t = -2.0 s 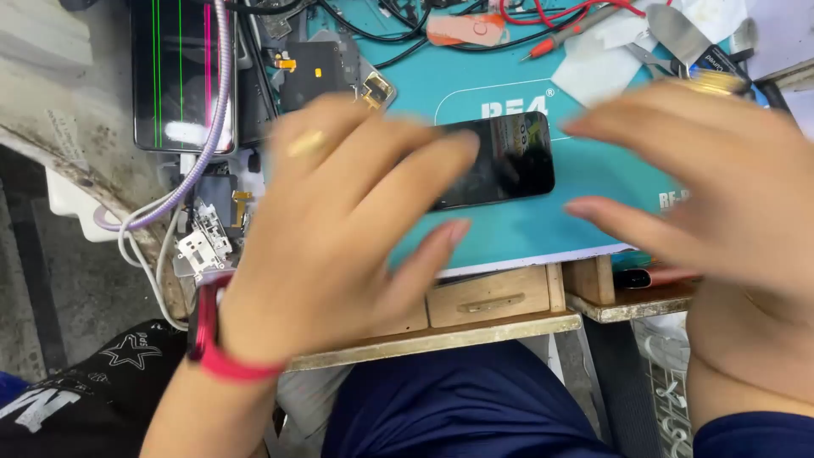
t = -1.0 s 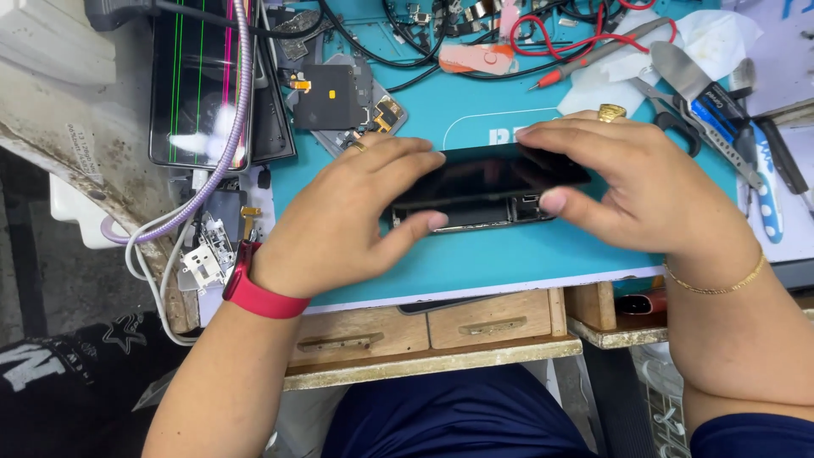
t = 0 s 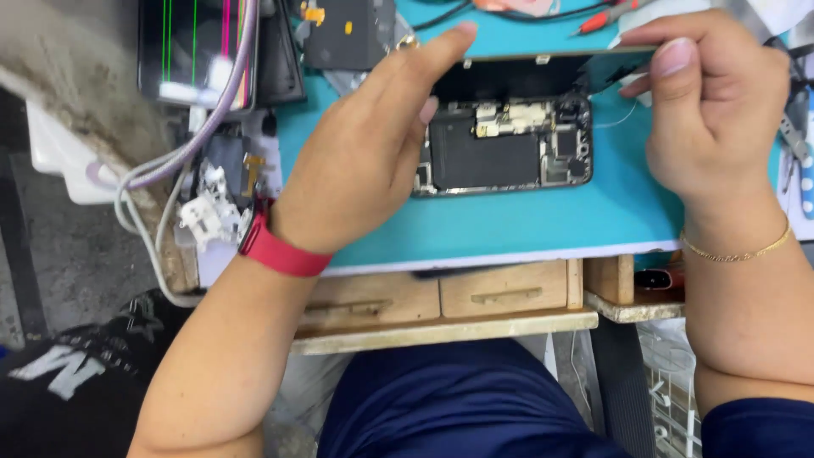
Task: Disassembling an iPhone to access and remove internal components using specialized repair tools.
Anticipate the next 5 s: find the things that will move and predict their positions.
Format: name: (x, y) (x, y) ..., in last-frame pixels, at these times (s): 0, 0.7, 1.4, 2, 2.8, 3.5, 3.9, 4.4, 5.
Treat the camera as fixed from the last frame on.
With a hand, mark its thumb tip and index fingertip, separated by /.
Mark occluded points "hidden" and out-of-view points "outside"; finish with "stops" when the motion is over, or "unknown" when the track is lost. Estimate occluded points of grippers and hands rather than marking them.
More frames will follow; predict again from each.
left hand: (419, 108)/(460, 37) (416, 110)/(461, 32) (406, 107)/(451, 23) (414, 113)/(443, 22) (422, 125)/(442, 10) (424, 125)/(454, 15) (427, 127)/(451, 15) (412, 112)/(448, 10) (418, 115)/(445, 7)
right hand: (673, 43)/(631, 41) (664, 51)/(612, 62) (653, 58)/(620, 46) (602, 80)/(606, 67) (600, 79)/(602, 67) (598, 82)/(597, 65) (599, 84)/(610, 47) (616, 69)/(626, 29) (494, 174)/(470, 146)

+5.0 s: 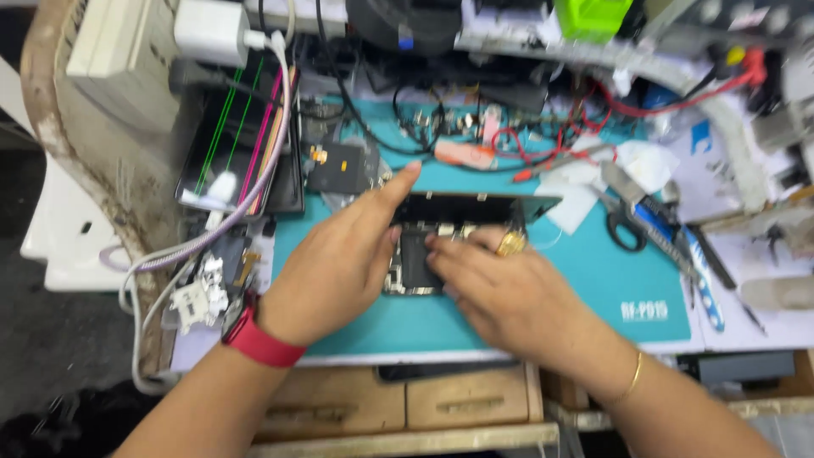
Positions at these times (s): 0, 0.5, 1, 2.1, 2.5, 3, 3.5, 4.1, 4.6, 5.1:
iPhone body with cracked silver back: (424, 261) (424, 261) (460, 290) (445, 252) (456, 261) (466, 248) (463, 256) stops
iPhone display panel: (473, 209) (473, 221) (459, 258) hidden hidden hidden hidden hidden hidden hidden
metal pry spatula with black and blue handle: (640, 201) (640, 201) (640, 201) (640, 201) (640, 201) (640, 201) (640, 201) (640, 201) (640, 201) (629, 178)
left hand: (390, 234)/(412, 167) (395, 232)/(410, 200) (423, 305)/(428, 233) (412, 221)/(397, 251) (409, 225)/(403, 260) (442, 289)/(432, 295) (426, 281)/(422, 295) (411, 262)/(408, 252) (407, 273)/(424, 234) (421, 267)/(425, 230)
right hand: (451, 285)/(432, 261) (568, 211)/(578, 183) (505, 304)/(498, 236) (499, 264)/(507, 188) (484, 297)/(488, 202) (504, 241)/(507, 202) (502, 245)/(499, 209) (522, 233)/(515, 213) (515, 250)/(502, 221) (629, 229)/(642, 212)

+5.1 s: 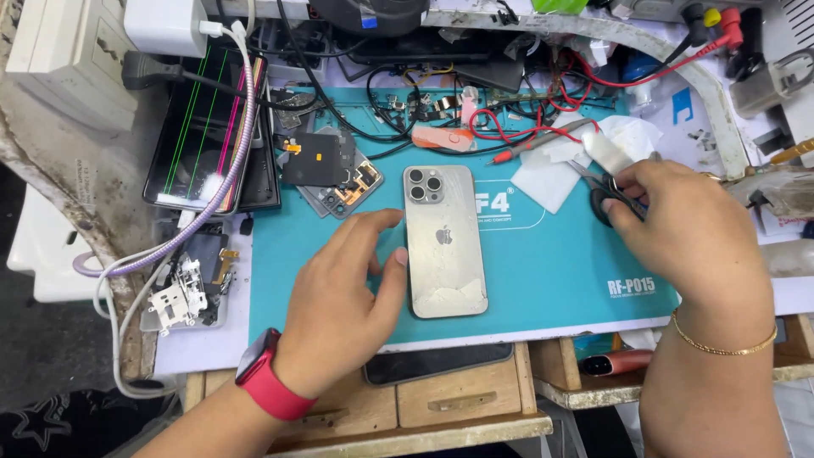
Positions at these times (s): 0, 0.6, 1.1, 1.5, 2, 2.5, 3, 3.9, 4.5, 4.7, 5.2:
iPhone body with cracked silver back: (445, 242) (445, 242) (445, 242) (445, 242) (445, 242) (445, 242) (445, 242) (424, 234) (380, 219) (377, 216) (378, 199)
iPhone display panel: hidden hidden hidden hidden hidden hidden hidden (498, 259) (498, 259) (498, 259) (451, 294)
small razor blade: hidden hidden hidden (469, 225) (466, 237) (461, 251) (523, 188) hidden hidden hidden hidden
metal pry spatula with black and blue handle: (610, 155) (611, 152) (614, 158) (625, 171) stops
left hand: (398, 259)/(401, 221) (381, 251)/(390, 222) (430, 279)/(408, 222) (445, 340)/(414, 211) (442, 335)/(416, 212) (444, 337)/(417, 214) (447, 340)/(418, 216) (442, 288)/(419, 215) (377, 254)/(376, 220) (363, 244)/(347, 207) (371, 243)/(358, 199)
right hand: (612, 207)/(625, 189) (619, 212)/(630, 185) (643, 162)/(637, 152) (494, 242)/(477, 221) (503, 236)/(476, 231) (500, 245)/(471, 247) (532, 211)/(524, 183) (492, 300)/(465, 224) (501, 233)/(488, 202) (501, 227)/(489, 194) (459, 297)/(444, 166)

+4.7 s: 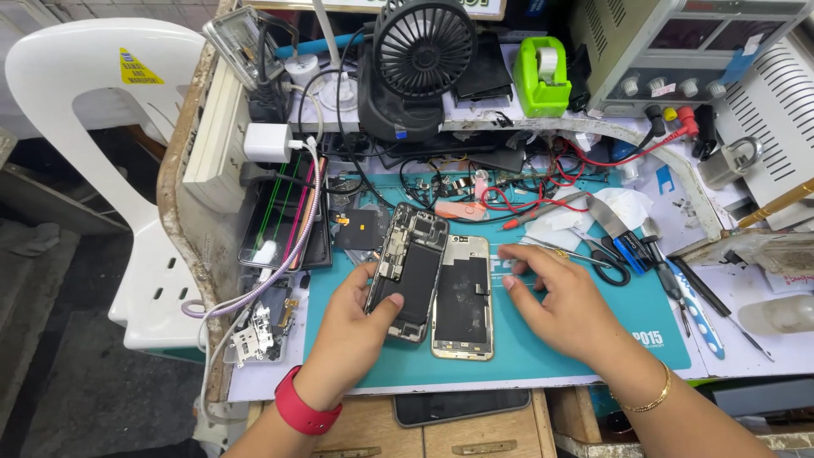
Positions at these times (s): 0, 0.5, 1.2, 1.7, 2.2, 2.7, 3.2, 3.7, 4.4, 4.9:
iPhone body with cracked silver back: (408, 272) (408, 257) (426, 288) (468, 306) (468, 308) stops
iPhone display panel: (463, 298) (452, 308) (557, 259) (509, 216) (479, 230) (485, 233) (473, 245) (468, 249) (466, 250) (471, 240)
left hand: (397, 294)/(384, 265) (402, 291)/(393, 257) (404, 299)/(408, 262) (433, 300)/(443, 278) (456, 358)/(446, 280) (432, 284)/(420, 268) (402, 274)/(400, 219) (401, 264)/(394, 230) (398, 259)/(394, 235) (403, 266)/(396, 228)
right hand: (510, 280)/(499, 254) (478, 342)/(462, 232) (597, 216)/(589, 202) (550, 220)/(550, 196) (533, 232)/(529, 200) (532, 232)/(531, 207) (529, 245)/(525, 206) (530, 250)/(530, 207) (546, 245)/(535, 206) (539, 229)/(532, 203)

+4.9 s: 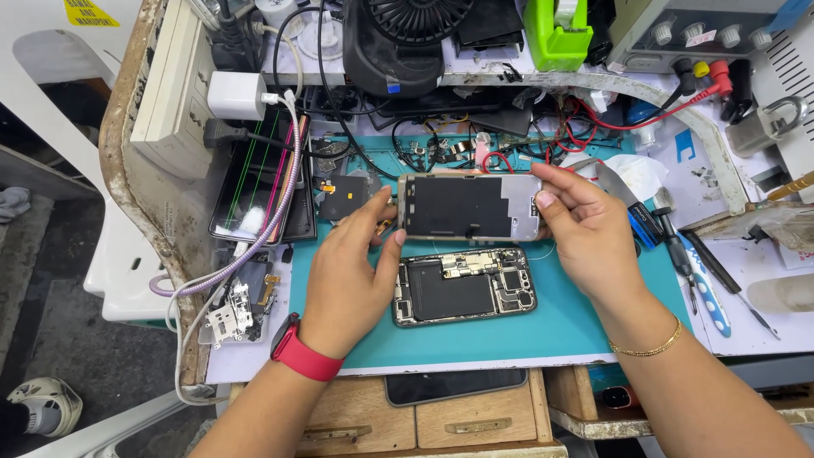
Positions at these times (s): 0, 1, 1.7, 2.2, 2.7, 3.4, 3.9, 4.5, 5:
curved metal tweezers: (597, 253) (597, 253) (559, 200) (588, 210) (472, 242) (462, 249) (469, 245) (474, 246) (480, 244)
left hand: (397, 236)/(388, 193) (441, 322)/(443, 246) (443, 329)/(440, 245) (445, 335)/(439, 249) (375, 237)/(399, 218) (380, 231)/(392, 212) (407, 256)/(422, 245) (410, 256)/(423, 244) (397, 250)/(416, 236)
right hand: (546, 196)/(539, 166) (491, 260)/(478, 257) (571, 215)/(570, 191) (571, 200)/(570, 183) (497, 248)/(480, 250) (493, 251)/(469, 254) (501, 247)/(477, 249) (504, 248)/(483, 250) (513, 247)/(490, 246)

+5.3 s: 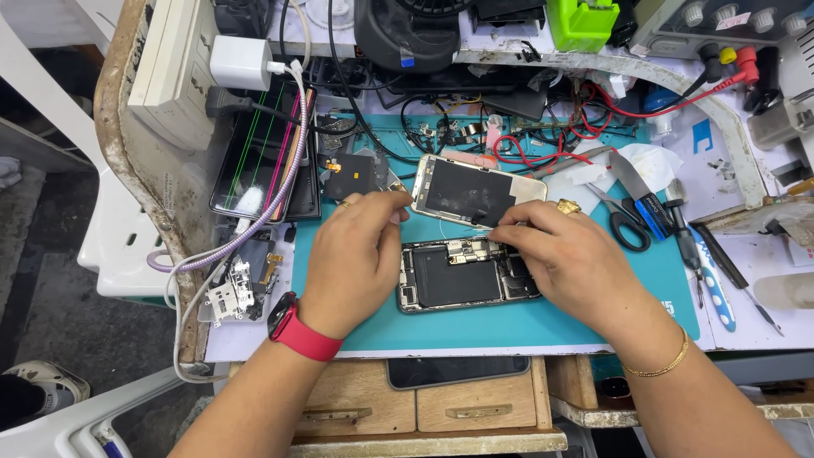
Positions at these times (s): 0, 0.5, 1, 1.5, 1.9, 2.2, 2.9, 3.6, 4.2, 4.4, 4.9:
iPhone body with cracked silver back: (468, 274) (468, 274) (473, 270) (463, 268) (466, 269) (451, 268) stops
curved metal tweezers: (486, 233) (493, 232) (504, 232) (557, 217) (553, 229) (548, 231) (518, 234) stops
left hand: (383, 222)/(411, 205) (412, 230)/(427, 215) (446, 313)/(462, 238) (473, 318)/(506, 292) (469, 307)/(487, 256) (452, 305)/(466, 244) (449, 307)/(455, 239) (449, 315)/(458, 246) (450, 316)/(456, 240) stops
right hand: (522, 238)/(498, 239) (527, 235)/(505, 237) (531, 230)/(510, 232) (559, 221)/(549, 212) (550, 234)/(544, 224) (546, 235)/(543, 228) (530, 236)/(525, 233) (553, 239)/(523, 234) (548, 241)/(519, 234) (543, 239)/(518, 234) (551, 239)/(522, 233)

